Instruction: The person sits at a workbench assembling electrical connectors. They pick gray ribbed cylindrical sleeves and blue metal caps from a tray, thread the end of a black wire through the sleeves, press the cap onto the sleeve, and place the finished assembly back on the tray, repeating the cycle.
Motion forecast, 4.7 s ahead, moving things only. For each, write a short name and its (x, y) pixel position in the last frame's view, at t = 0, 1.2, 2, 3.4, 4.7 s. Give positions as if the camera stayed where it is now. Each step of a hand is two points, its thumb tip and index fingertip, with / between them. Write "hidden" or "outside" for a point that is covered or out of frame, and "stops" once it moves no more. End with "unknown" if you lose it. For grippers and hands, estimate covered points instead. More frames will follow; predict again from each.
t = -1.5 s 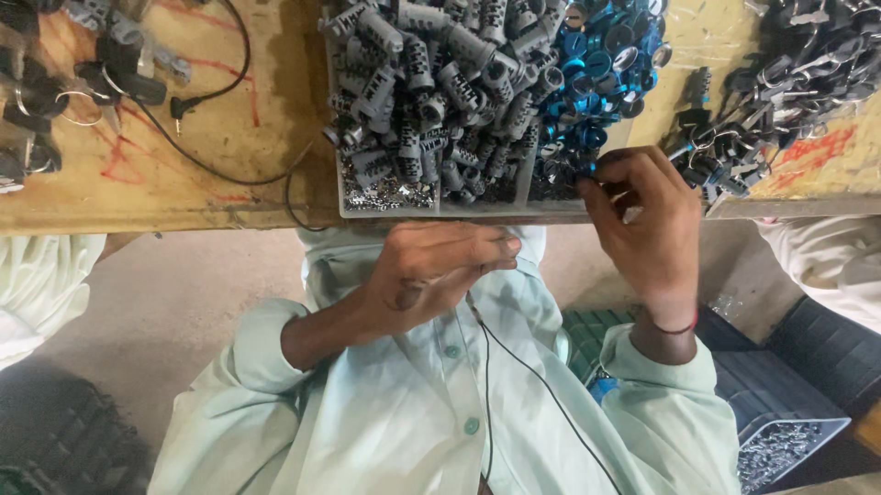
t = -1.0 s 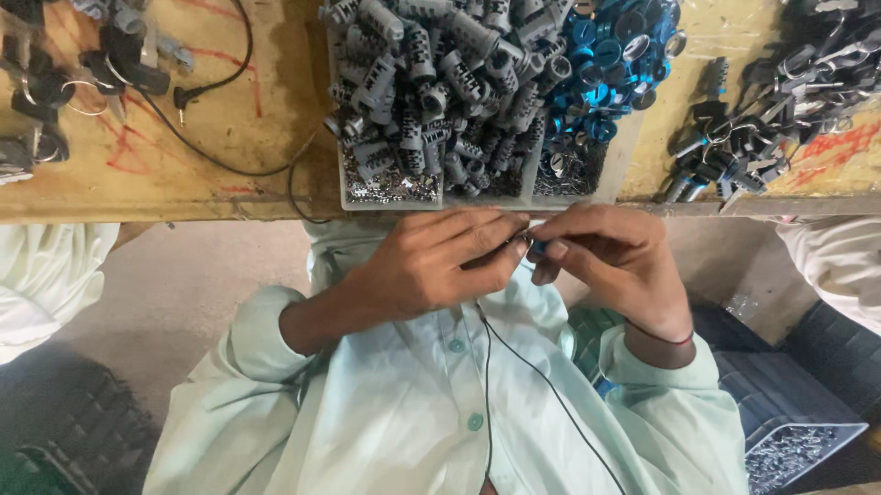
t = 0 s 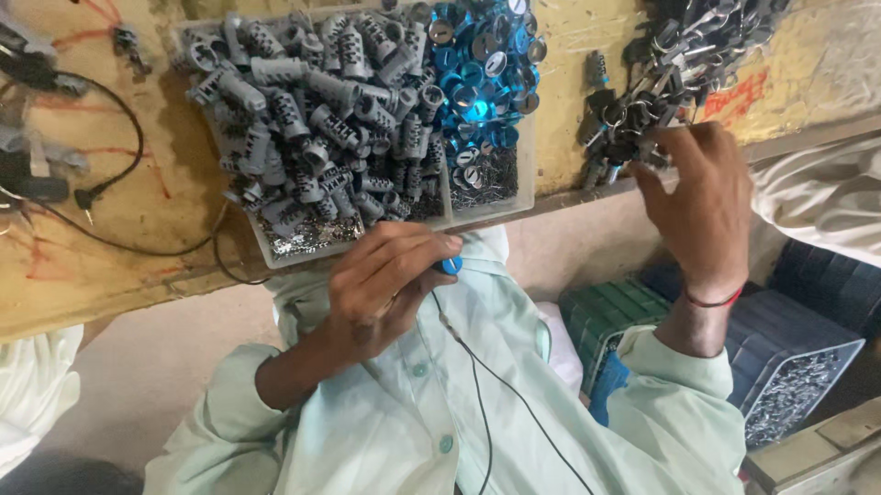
gray ribbed cylindrical sleeve: (440, 264) (458, 269) (463, 256) hidden hidden
blue metal cap: (452, 265) (474, 271) (479, 259) hidden hidden
left hand: (450, 270)/(450, 245) (468, 287)/(472, 258) (474, 274)/(477, 250) (512, 273)/(514, 206) (306, 274)/(322, 223)
right hand: (641, 172)/(661, 143) (601, 150)/(591, 121) (696, 109)/(698, 120) (567, 237)/(573, 171) (461, 213)/(443, 187)

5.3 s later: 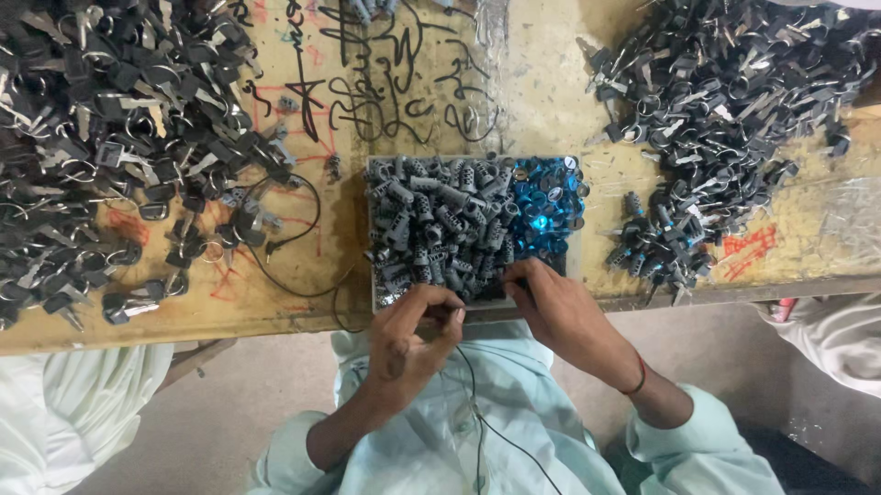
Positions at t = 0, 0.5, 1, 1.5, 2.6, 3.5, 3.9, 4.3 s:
left hand: (460, 311)/(455, 301) (480, 303)/(482, 286) (481, 308)/(483, 296) (470, 318)/(468, 312) (492, 308)/(499, 303) (489, 326)/(491, 317) (480, 350)/(484, 345) (511, 381)/(514, 377)
right hand: (511, 292)/(514, 277) (500, 303)/(495, 299) (498, 309)/(503, 294) (533, 292)/(539, 283) (506, 315)/(513, 306) (506, 329)/(503, 319) (531, 329)/(520, 307) (528, 288)/(532, 277)

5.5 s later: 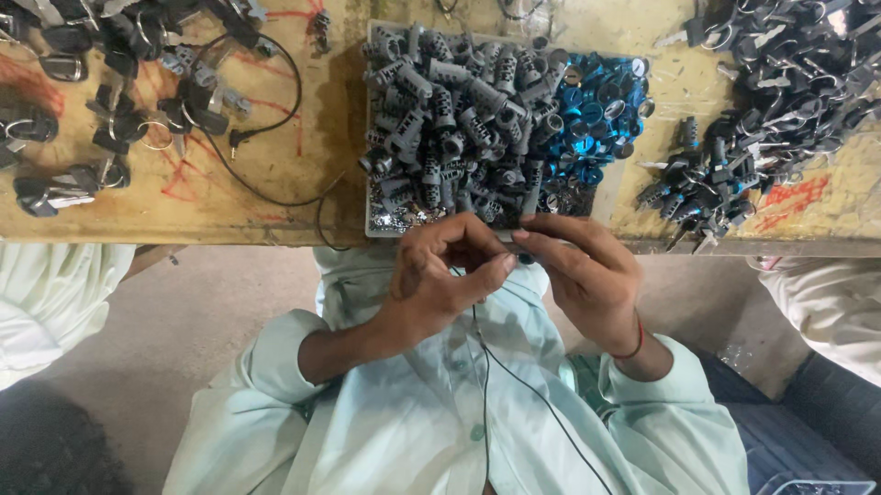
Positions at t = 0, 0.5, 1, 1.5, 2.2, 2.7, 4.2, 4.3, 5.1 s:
blue metal cap: hidden hidden hidden (586, 185) (541, 272) hidden hidden (569, 283) hidden
bunch of keys with blue-capped sleeves: (695, 179) (695, 179) (695, 179) (695, 179) (695, 179) (695, 179) (656, 248) (655, 256) (678, 220)
left hand: (508, 265)/(496, 262) (506, 269)/(494, 265) (504, 297)/(508, 280) (518, 300)/(530, 282) (513, 280)/(517, 275) (516, 286)/(537, 265) (538, 292)/(578, 259) (538, 296)/(569, 271) (503, 266)/(508, 235)
right hand: (536, 251)/(525, 238) (544, 266)/(525, 250) (566, 224)/(574, 208) (591, 197)/(599, 189) (554, 281)/(545, 263) (524, 280)/(532, 243) (593, 288)/(608, 249) (595, 304)/(585, 244) (736, 196)/(799, 120)

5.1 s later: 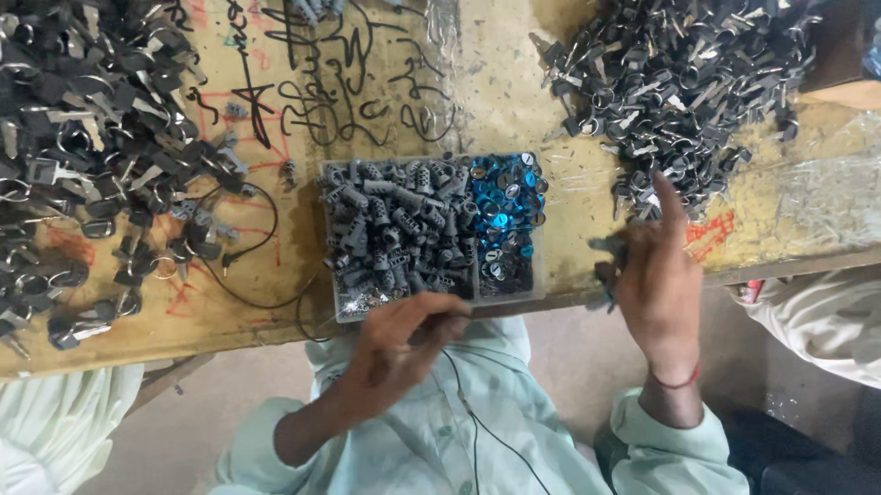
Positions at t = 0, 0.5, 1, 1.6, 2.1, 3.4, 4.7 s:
bunch of keys with blue-capped sleeves: (610, 267) (588, 223) stops
left hand: (462, 330)/(461, 302) (351, 332)/(366, 307) (381, 326)/(374, 313) (363, 335)/(375, 310) (384, 326)/(375, 318) (451, 316)/(444, 308) (471, 320)/(473, 294)
right hand: (637, 239)/(653, 176) (477, 304)/(468, 294) (482, 300)/(484, 291) (494, 292)/(493, 288) (493, 304)/(496, 295) (485, 332)/(485, 323) (495, 322)/(495, 315)

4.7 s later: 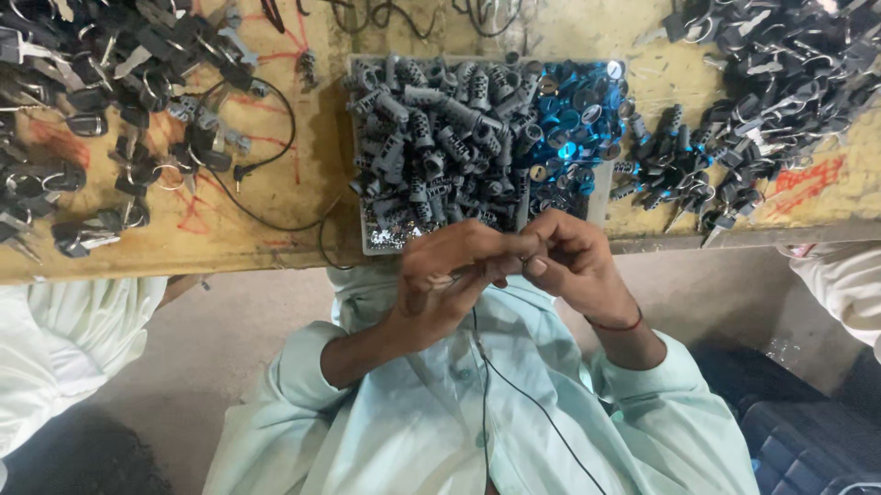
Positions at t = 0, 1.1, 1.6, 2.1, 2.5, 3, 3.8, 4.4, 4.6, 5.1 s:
left hand: (513, 264)/(519, 236) (499, 277)/(498, 266) (513, 266)/(518, 253) (518, 266)/(523, 252) (541, 271)/(541, 254) (571, 241)/(574, 232) (519, 324)/(523, 312) (505, 278)/(510, 277) (507, 277)/(502, 273) (508, 280)/(498, 281)
right hand: (534, 264)/(534, 256) (575, 225)/(587, 218) (560, 238)/(562, 236) (543, 263)/(543, 257) (565, 270)/(562, 267) (581, 246)/(592, 235) (507, 227)/(519, 215) (521, 271)/(523, 239) (533, 262)/(519, 245) (537, 266)/(518, 255)

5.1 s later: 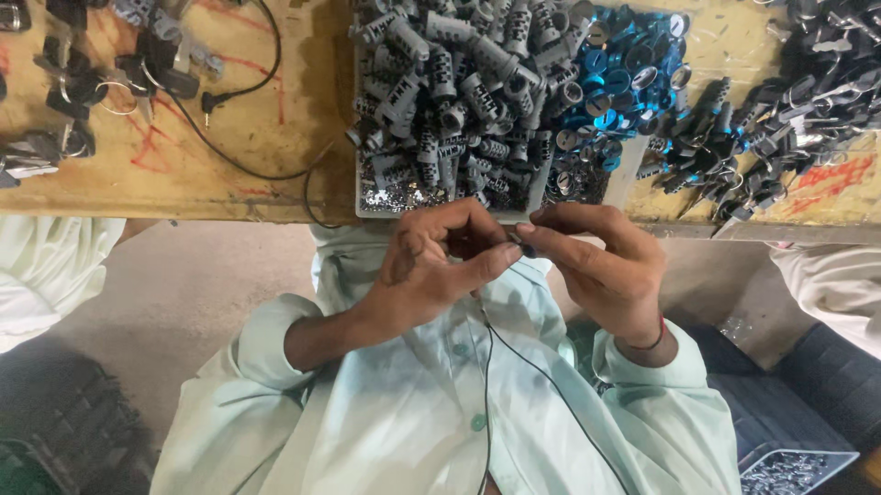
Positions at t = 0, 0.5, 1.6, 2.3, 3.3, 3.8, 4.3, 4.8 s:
gray ribbed cylindrical sleeve: (524, 245) (529, 253) (533, 248) (535, 227) (536, 234) (537, 237) (522, 247) (502, 247)
blue metal cap: hidden hidden hidden hidden (614, 162) (545, 241) (531, 246) (515, 252)
left hand: (514, 258)/(501, 257) (526, 265)/(526, 239) (517, 246)/(510, 246) (529, 249)/(526, 215) (527, 269)/(537, 252) (517, 255)/(518, 250) (504, 267)/(502, 257) (509, 262)/(516, 236)
right hand: (543, 244)/(527, 232) (516, 255)/(534, 224) (541, 252)/(547, 234) (531, 245)/(553, 228) (613, 170)/(625, 161) (561, 252)/(552, 226) (535, 247)/(545, 232) (728, 188)/(732, 181)

